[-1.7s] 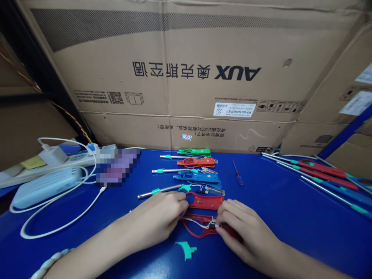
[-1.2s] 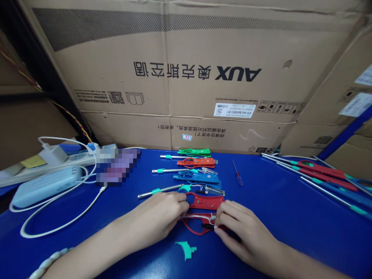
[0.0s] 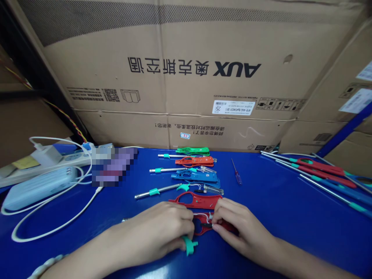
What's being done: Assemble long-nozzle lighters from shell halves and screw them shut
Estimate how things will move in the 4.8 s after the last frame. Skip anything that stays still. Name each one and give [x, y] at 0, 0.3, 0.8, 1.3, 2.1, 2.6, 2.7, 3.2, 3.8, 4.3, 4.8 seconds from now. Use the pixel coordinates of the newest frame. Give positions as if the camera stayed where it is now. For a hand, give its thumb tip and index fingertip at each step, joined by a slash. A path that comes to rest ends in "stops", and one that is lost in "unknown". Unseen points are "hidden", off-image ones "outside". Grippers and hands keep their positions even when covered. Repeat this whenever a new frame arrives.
teal plastic trigger: [189, 245] [195, 224] [199, 221] [199, 221] [203, 221] [203, 224] [203, 224] [203, 221] stops
left hand: [187, 245]/[190, 247] [192, 220]/[194, 224] [197, 215]/[197, 218] [199, 214]/[197, 218] [202, 215]/[202, 220] [202, 219]/[203, 220] [202, 219]/[204, 220] [202, 216]/[203, 217] [199, 213]/[206, 218] [193, 211]/[207, 215] [194, 211]/[205, 220]
right hand: [215, 224]/[217, 230] [215, 222]/[216, 230] [214, 219]/[216, 227] [214, 217]/[217, 226] [215, 218]/[217, 227] [215, 219]/[214, 229] [215, 219]/[214, 228] [216, 220]/[210, 226] [217, 218]/[215, 225] stops

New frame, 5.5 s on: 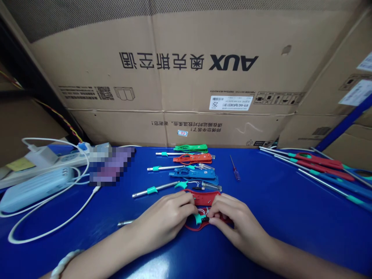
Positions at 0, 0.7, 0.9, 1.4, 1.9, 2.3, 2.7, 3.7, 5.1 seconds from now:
red shell cover half: [202, 198] [202, 198] [202, 198] [202, 198] [202, 198] [201, 200] [201, 199] [198, 193] [207, 214]
left hand: [192, 211]/[199, 219] [199, 220]/[196, 222] [198, 226]/[196, 227] [197, 229]/[199, 221] [196, 222]/[199, 213] [181, 193]/[187, 191] [180, 200]/[186, 194] [181, 196]/[183, 199] [180, 209]/[185, 209]
right hand: [210, 216]/[211, 223] [216, 225]/[211, 230] [216, 227]/[213, 233] [216, 227]/[209, 228] [223, 194]/[216, 199] [219, 196]/[212, 190] [219, 196]/[215, 193] [220, 189]/[215, 193] [224, 223]/[216, 212]

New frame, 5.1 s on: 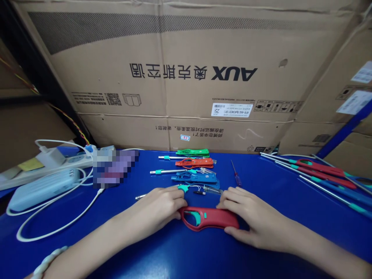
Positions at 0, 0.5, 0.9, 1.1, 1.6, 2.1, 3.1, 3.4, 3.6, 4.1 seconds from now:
red lighter body with metal nozzle: [208, 222] [207, 223] [208, 222] [207, 222] [207, 222] [207, 222] [207, 211] [206, 207] stops
red shell cover half: [209, 217] [208, 217] [208, 218] [208, 218] [208, 218] [208, 217] [208, 210] [207, 208] [205, 207] hidden
teal plastic trigger: [197, 218] [198, 219] [198, 218] [197, 218] [197, 219] [198, 218] [200, 212] [200, 210] hidden hidden
left hand: [183, 212]/[187, 212] [179, 214]/[187, 213] [179, 214]/[187, 212] [178, 213]/[187, 212] [178, 214]/[187, 213] [178, 214]/[187, 213] [181, 208]/[186, 209] [183, 208]/[186, 207] [185, 206]/[182, 207] [191, 200]/[186, 206]
right hand: [226, 227]/[218, 215] [226, 230]/[219, 217] [225, 230]/[217, 215] [225, 231]/[218, 217] [225, 231]/[218, 216] [224, 231]/[218, 216] [221, 215]/[219, 212] [221, 210]/[219, 209] [219, 210]/[215, 207] [216, 213]/[215, 208]

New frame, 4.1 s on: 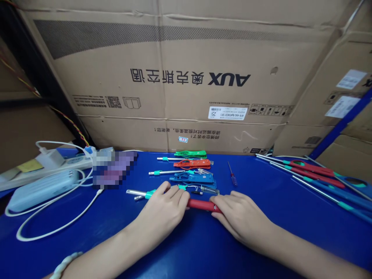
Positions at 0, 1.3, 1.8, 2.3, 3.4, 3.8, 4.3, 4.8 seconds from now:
red lighter body with metal nozzle: [202, 205] [210, 199] [210, 201] [207, 213] [202, 224] [202, 225] [206, 217] [201, 214]
left hand: [188, 199]/[183, 205] [178, 192]/[173, 193] [180, 195]/[173, 198] [189, 210]/[181, 214] [191, 228]/[187, 231] [192, 228]/[186, 227] [189, 213]/[189, 216] [186, 217]/[186, 212]
right hand: [212, 211]/[211, 207] [217, 203]/[222, 206] [217, 205]/[221, 207] [213, 214]/[220, 218] [221, 221]/[211, 214] [221, 222]/[214, 226] [213, 220]/[212, 212] [223, 196]/[222, 200]

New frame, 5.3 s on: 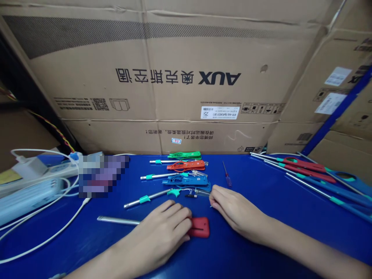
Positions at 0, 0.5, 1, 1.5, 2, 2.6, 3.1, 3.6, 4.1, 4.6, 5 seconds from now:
red lighter body with metal nozzle: [195, 227] [197, 226] [198, 231] [197, 223] [193, 217] [192, 217] [194, 220] stops
small purple-handled screwdriver: [228, 178] [228, 178] [228, 178] [228, 178] [228, 178] [225, 183] [226, 179] [221, 188] [200, 192] [208, 196] [208, 191]
left hand: [190, 234]/[194, 231] [191, 230]/[196, 226] [192, 229]/[197, 225] [190, 227]/[196, 219] [186, 219]/[193, 213] [185, 220]/[193, 214] [187, 224]/[195, 218] stops
right hand: [212, 202]/[213, 209] [211, 212]/[206, 218] [206, 225]/[207, 228] [208, 224]/[203, 225] [207, 221]/[196, 218] [230, 186]/[227, 190] [225, 182]/[222, 181] [218, 192]/[217, 194] [198, 199]/[193, 179] [205, 198]/[197, 187] [206, 196]/[197, 184]

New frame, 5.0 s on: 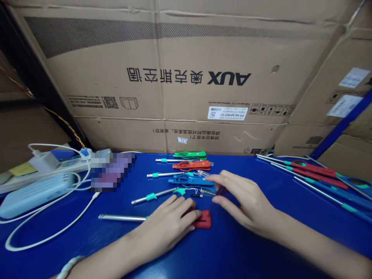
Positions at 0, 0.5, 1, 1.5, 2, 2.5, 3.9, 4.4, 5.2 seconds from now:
small purple-handled screwdriver: [219, 191] [214, 200] [217, 196] [213, 202] [213, 196] [219, 196] [216, 196] [215, 199] [215, 194]
right hand: [215, 196]/[206, 183] [219, 197]/[200, 190] [217, 197]/[204, 188] [216, 203]/[202, 195] [219, 194]/[201, 184] [219, 198]/[206, 181] [216, 197]/[205, 190] [214, 201]/[207, 200] [212, 200]/[210, 195]

